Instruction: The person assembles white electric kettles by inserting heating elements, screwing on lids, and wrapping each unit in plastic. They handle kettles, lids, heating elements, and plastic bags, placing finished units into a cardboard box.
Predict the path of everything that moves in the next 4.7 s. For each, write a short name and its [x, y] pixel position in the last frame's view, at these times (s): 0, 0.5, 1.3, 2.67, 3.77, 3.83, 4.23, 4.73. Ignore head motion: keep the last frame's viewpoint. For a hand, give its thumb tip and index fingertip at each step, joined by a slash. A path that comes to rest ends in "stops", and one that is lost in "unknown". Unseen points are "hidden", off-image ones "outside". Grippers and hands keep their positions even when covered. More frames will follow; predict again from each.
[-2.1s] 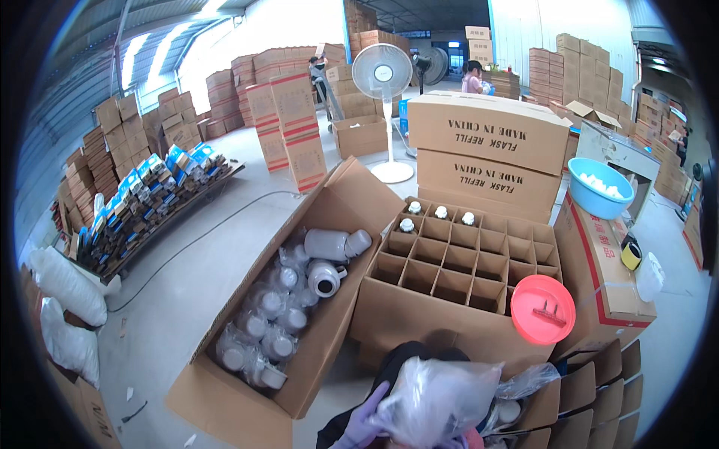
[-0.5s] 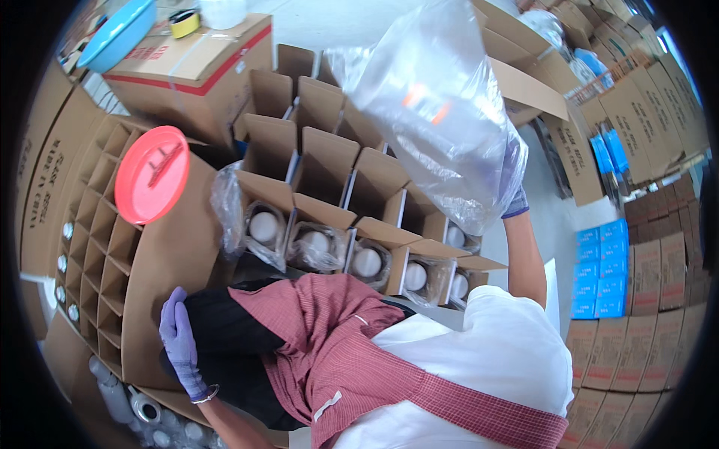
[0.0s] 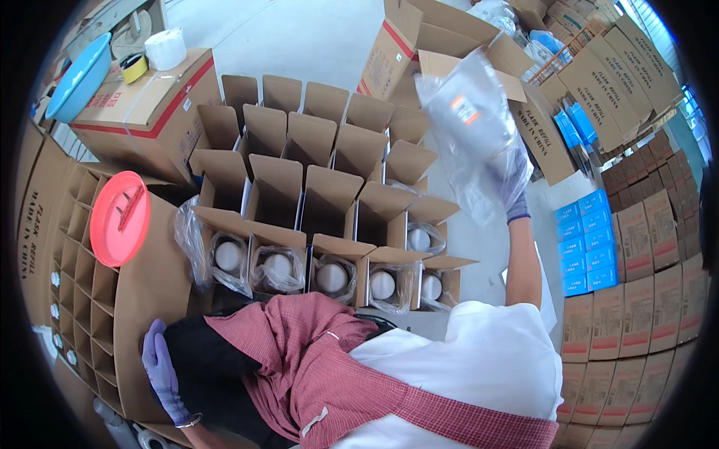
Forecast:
white flask in plastic bag: [472, 121] [451, 122] [410, 145] hidden hidden hidden hidden hidden
white flask body with handle: [156, 446] [156, 446] [156, 446] [156, 446] [105, 423] [105, 415] [196, 381] [209, 397]
white cup lid: hidden hidden hidden [100, 403] [120, 210] stops
round white flask base: hidden hidden hidden hidden [79, 395] [77, 382] [175, 341] [191, 373]
left hand: [157, 334]/[157, 322] [157, 340]/[159, 330] [163, 336]/[161, 325] [108, 402]/[92, 411] [155, 440]/[135, 447] [163, 435]/[145, 436] [191, 430]/[178, 441] [227, 433]/[208, 438]
right hand: [505, 157]/[502, 148] [473, 158]/[480, 145] [413, 150]/[418, 128] [132, 404]/[107, 396] [117, 328]/[89, 299] [102, 331]/[86, 306] [148, 342]/[158, 350] [205, 406]/[181, 409]

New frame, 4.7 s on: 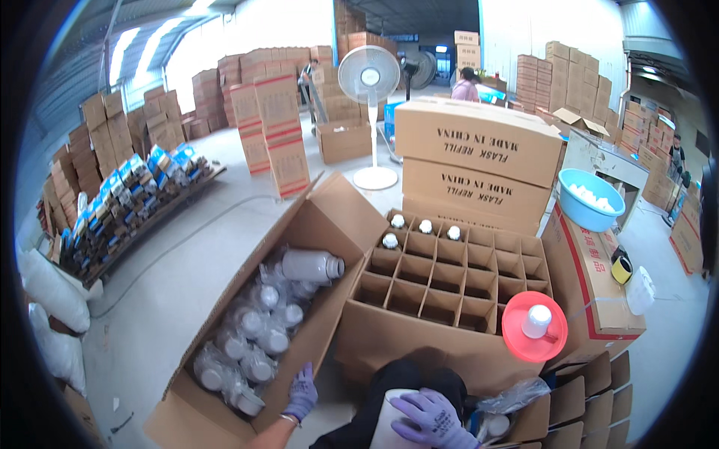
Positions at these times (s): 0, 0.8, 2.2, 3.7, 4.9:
white flask body with handle: [402, 424] [400, 439] [402, 437] [407, 437] [390, 436]
round white flask base: [409, 400] [405, 410] [411, 406] [460, 297] [460, 297]
silver glass flask liner: [390, 242] [390, 242] [390, 242] [390, 242] [401, 383]
long open cardboard box of flasks: [267, 314] [259, 333] [260, 326] stops
left hand: [311, 384]/[307, 363] [314, 370]/[305, 350] [399, 412]/[407, 384] [375, 300]/[368, 278] [383, 390]/[387, 353]
right hand: [399, 423]/[396, 399] [416, 425]/[411, 412] [430, 421]/[436, 395] [404, 262]/[408, 246] [443, 425]/[452, 399]

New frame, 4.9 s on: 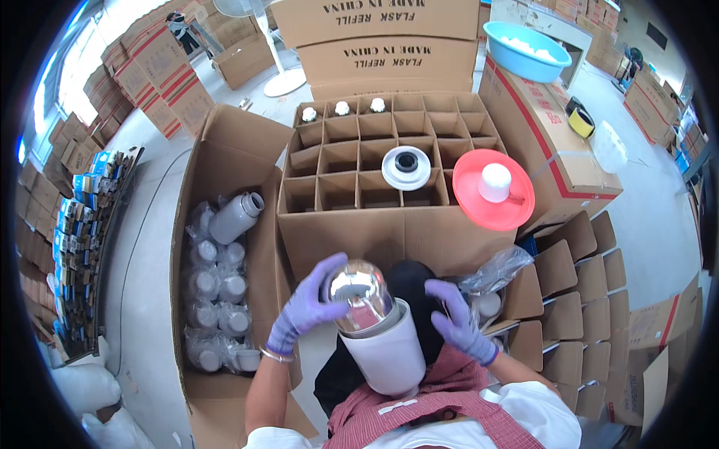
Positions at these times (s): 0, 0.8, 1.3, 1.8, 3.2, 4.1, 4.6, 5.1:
white flask body with handle: [382, 348] [349, 325] [355, 313] [375, 339] [390, 366] [411, 380] stops
round white flask base: [406, 167] [406, 167] [406, 167] [406, 167] [388, 340] [461, 368] [464, 373] [453, 371]
silver glass flask liner: [359, 294] [378, 317] [402, 308] [377, 307] hidden hidden hidden hidden
left hand: [346, 307]/[338, 260] [353, 346]/[349, 322] [351, 319]/[342, 299] [375, 320]/[358, 312] [386, 377]/[400, 328] [393, 353]/[401, 353] stops
right hand: [429, 325]/[428, 293] [382, 353]/[376, 277] [388, 340]/[395, 270] [415, 295]/[406, 276] [378, 309]/[366, 296] [462, 340]/[454, 323] [457, 392]/[459, 334] [446, 403]/[439, 342]

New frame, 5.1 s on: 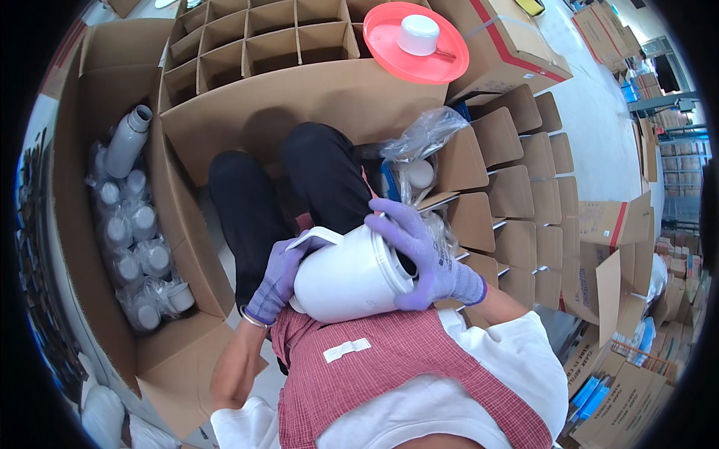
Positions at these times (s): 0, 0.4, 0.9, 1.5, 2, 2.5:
white flask body with handle: [348, 277] [355, 212] [335, 302] [354, 163] [350, 169] [341, 167]
round white flask base: [395, 258] [419, 192] [419, 173] [419, 153] [418, 151] [411, 147]
left hand: [314, 243]/[327, 244] [277, 199]/[291, 181] [286, 195]/[297, 195] [310, 159]/[317, 141] [282, 152]/[298, 142] [274, 140]/[293, 137]
right hand: [396, 303]/[370, 221] [398, 220]/[400, 135] [382, 350]/[324, 296] [387, 137]/[386, 102] [392, 128]/[385, 85] [397, 148]/[387, 88]

